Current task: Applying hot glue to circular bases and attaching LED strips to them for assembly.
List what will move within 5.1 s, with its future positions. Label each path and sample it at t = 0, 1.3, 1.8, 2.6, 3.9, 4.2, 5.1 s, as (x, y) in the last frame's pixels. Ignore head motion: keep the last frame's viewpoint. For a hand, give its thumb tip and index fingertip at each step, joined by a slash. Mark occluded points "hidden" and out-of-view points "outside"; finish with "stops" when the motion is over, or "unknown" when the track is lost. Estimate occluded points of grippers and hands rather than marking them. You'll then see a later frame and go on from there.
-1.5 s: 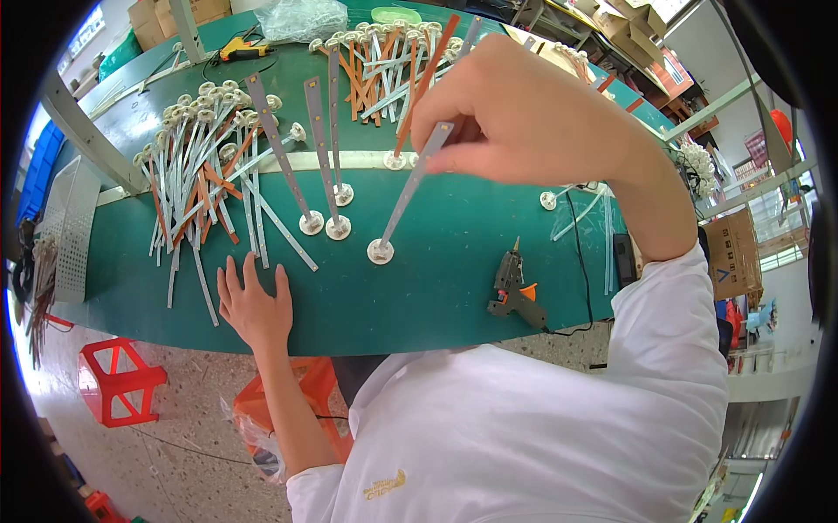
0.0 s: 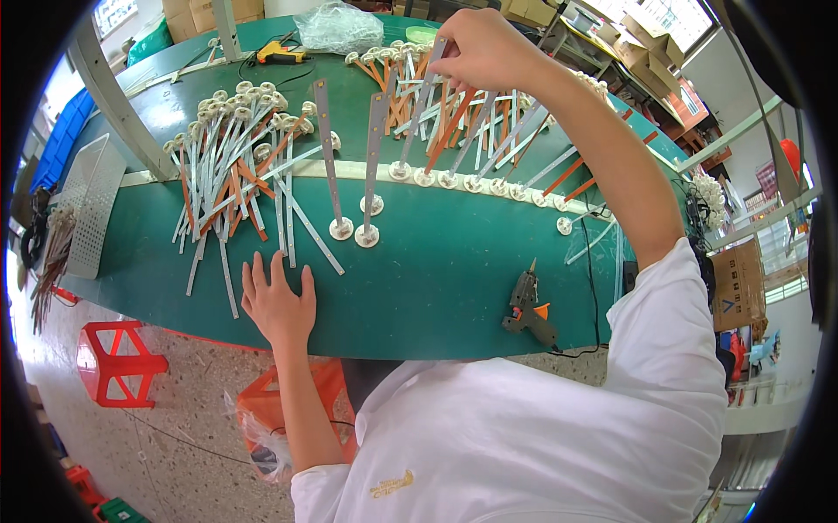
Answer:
grey LED strip on round white base: (420, 105) (439, 103) stops
grey LED strip on round white base: (382, 131) (382, 131) (382, 126) (392, 97) (398, 105) stops
grey LED strip on round white base: (372, 165) (372, 165) (372, 165) (372, 165) (372, 165) (373, 177) (600, 187)
right hand: (442, 65)/(451, 59) (416, 210)/(416, 192) (363, 144)/(368, 142) (372, 118)/(387, 124) (389, 227)/(384, 204) (368, 234)/(366, 220) (557, 205)/(560, 205)

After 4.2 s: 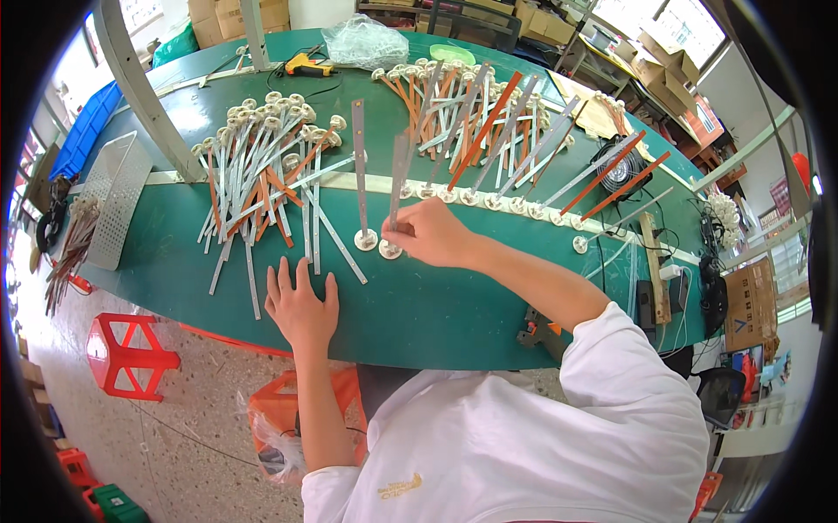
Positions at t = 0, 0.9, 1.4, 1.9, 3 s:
grey LED strip on round white base: (395, 191) (609, 203) (626, 205) stops
grey LED strip on round white base: (360, 170) (360, 170) (360, 170) (372, 158) (511, 163)
left hand: (326, 278)/(302, 260) (316, 279)/(293, 259) (343, 242)/(321, 227) (411, 214)/(405, 209) (456, 237)/(451, 227)
right hand: (389, 245)/(386, 232) (570, 222)/(573, 221) (563, 244)/(579, 231) (592, 291)/(598, 284) (637, 314)/(644, 313)

